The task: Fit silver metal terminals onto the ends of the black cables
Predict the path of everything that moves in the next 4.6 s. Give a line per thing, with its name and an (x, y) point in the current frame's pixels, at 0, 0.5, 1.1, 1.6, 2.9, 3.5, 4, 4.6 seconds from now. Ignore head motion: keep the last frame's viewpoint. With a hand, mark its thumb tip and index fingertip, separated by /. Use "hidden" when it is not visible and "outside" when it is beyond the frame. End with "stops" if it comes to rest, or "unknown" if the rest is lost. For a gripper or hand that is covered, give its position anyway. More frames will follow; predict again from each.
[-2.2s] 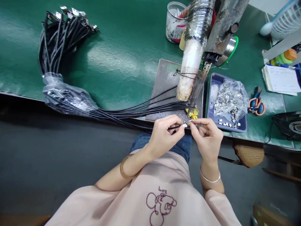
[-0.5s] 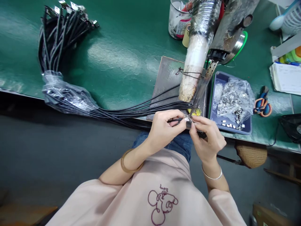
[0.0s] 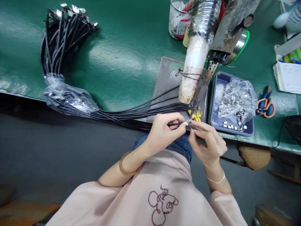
black cable: (136, 126) (133, 126) (126, 127) hidden hidden hidden hidden hidden
black cable: hidden hidden (128, 114) (127, 122) (136, 122) stops
silver metal terminal: (188, 122) (183, 133) hidden hidden hidden hidden hidden hidden
silver metal terminal: hidden hidden (225, 119) (225, 126) (196, 123) (190, 129) stops
thin solder wire: hidden hidden (223, 89) (220, 95) hidden hidden hidden hidden
left hand: (183, 126)/(185, 128) (181, 136)/(182, 137) (170, 108)/(173, 111) (186, 169)/(187, 178) (187, 129)/(190, 129) (188, 133)/(187, 134) (188, 132)/(186, 136) (186, 128)/(183, 133)

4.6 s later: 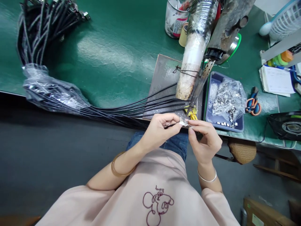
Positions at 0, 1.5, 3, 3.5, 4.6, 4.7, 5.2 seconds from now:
silver metal terminal: (185, 124) (185, 117) stops
left hand: (184, 124)/(180, 129) (183, 119)/(183, 122) (181, 121)/(181, 124) (181, 122)/(182, 125) (183, 119)/(184, 125) stops
right hand: (190, 129)/(191, 131) (188, 124)/(187, 128) (190, 124)/(189, 125) (189, 125)/(188, 129) (189, 123)/(189, 124) (189, 122)/(189, 123) (189, 124)/(189, 127)

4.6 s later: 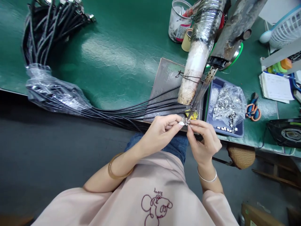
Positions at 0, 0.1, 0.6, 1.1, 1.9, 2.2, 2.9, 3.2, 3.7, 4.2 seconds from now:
silver metal terminal: (186, 122) (186, 122) (185, 122) (187, 131) (191, 138) (186, 127) hidden hidden hidden hidden
silver metal terminal: hidden hidden hidden hidden (213, 117) (212, 127) (190, 125) (191, 130) (188, 126) (187, 121)
left hand: (184, 124)/(184, 129) (185, 123)/(185, 128) (186, 122)/(184, 127) (185, 133)/(182, 138) (190, 141)/(186, 143) (186, 130)/(181, 132) (183, 131)/(179, 135) (187, 134)/(182, 139) (186, 128)/(184, 131) (185, 122)/(181, 127)
right hand: (190, 128)/(189, 129) (190, 126)/(189, 128) (189, 128)/(190, 131) (197, 133)/(199, 132) (214, 118)/(215, 120) (213, 128)/(213, 128) (191, 128)/(189, 133) (196, 129)/(193, 130) (213, 132)/(217, 125) (190, 128)/(190, 128)

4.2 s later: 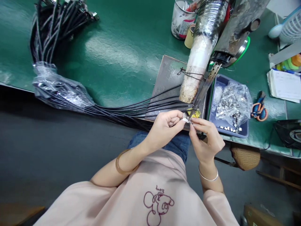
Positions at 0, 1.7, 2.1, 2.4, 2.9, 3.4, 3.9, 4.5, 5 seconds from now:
black cable: (136, 122) (134, 126) (127, 125) hidden hidden hidden hidden hidden hidden
black cable: hidden hidden (131, 111) (127, 113) (125, 116) (133, 119) (135, 118) (135, 119) (133, 121)
silver metal terminal: (189, 120) (188, 143) hidden hidden hidden hidden hidden hidden hidden
silver metal terminal: hidden hidden hidden (224, 122) (231, 124) (193, 125) (190, 127) (189, 126) (189, 131)
thin solder wire: hidden (225, 107) (227, 103) (228, 100) (230, 94) hidden hidden hidden hidden
left hand: (186, 121)/(183, 125) (186, 147)/(185, 147) (174, 113)/(175, 114) (177, 124)/(179, 125) (178, 124)/(176, 123) (186, 130)/(183, 130) (188, 131)/(183, 135) (187, 129)/(188, 132) (185, 132)/(188, 137)
right hand: (191, 126)/(191, 127) (243, 128)/(248, 125) (221, 127)/(227, 128) (225, 123)/(227, 125) (229, 126)/(232, 129) (196, 131)/(196, 131) (194, 128)/(194, 128) (192, 128)/(191, 128) (193, 132)/(191, 134)

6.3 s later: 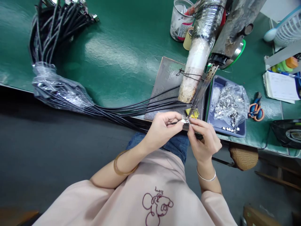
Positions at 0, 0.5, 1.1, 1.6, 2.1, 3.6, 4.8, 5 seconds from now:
black cable: (134, 118) (135, 119) (133, 119) (133, 119) (135, 119) (130, 120) (131, 125) (137, 125)
silver metal terminal: (187, 121) (186, 119) (186, 120) (187, 121) (187, 121) (192, 132) (185, 130) (187, 129)
silver metal terminal: hidden hidden hidden hidden hidden (212, 117) (219, 120) (205, 127)
thin solder wire: hidden hidden hidden (205, 111) hidden (218, 91) (216, 98) (215, 100)
left hand: (185, 123)/(183, 127) (184, 122)/(184, 124) (184, 123)/(183, 126) (183, 124)/(181, 128) (183, 123)/(182, 128) (191, 137)/(187, 140) (188, 128)/(179, 134) (188, 127)/(181, 134)
right hand: (190, 127)/(190, 127) (190, 125)/(190, 125) (190, 124)/(189, 124) (213, 130)/(221, 125) (190, 127)/(190, 128) (213, 118)/(214, 118) (220, 124)/(219, 123) (207, 131)/(205, 130)

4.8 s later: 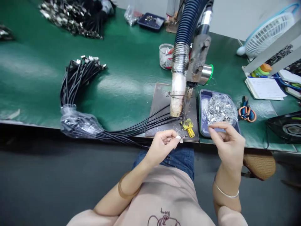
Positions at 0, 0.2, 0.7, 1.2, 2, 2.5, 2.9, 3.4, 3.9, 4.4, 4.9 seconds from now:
black cable: hidden hidden hidden hidden hidden hidden hidden hidden hidden (131, 128) (127, 138)
silver metal terminal: (209, 126) (198, 134) (186, 136) (185, 139) (186, 140) (182, 134) (181, 131) (182, 134) (185, 157) hidden hidden
silver metal terminal: hidden hidden hidden hidden hidden hidden hidden hidden hidden (225, 126) (211, 135)
thin solder wire: (202, 108) (202, 110) hidden hidden hidden hidden hidden hidden (220, 111) (214, 100) (200, 115)
left hand: (183, 137)/(177, 144) (183, 136)/(179, 143) (180, 139)/(179, 145) (180, 139)/(180, 146) (181, 142)/(183, 147) (178, 136)/(180, 137) (178, 133)/(181, 133) (178, 135)/(181, 136) (180, 159)/(181, 164) (169, 120)/(170, 122) (181, 163)/(181, 169)
right hand: (210, 129)/(211, 128) (200, 137)/(199, 137) (190, 136)/(187, 141) (188, 137)/(187, 143) (188, 136)/(192, 145) (192, 137)/(191, 137) (186, 135)/(185, 137) (185, 139)/(185, 141) (237, 137)/(245, 129) (225, 125)/(227, 127) (210, 135)/(215, 138)

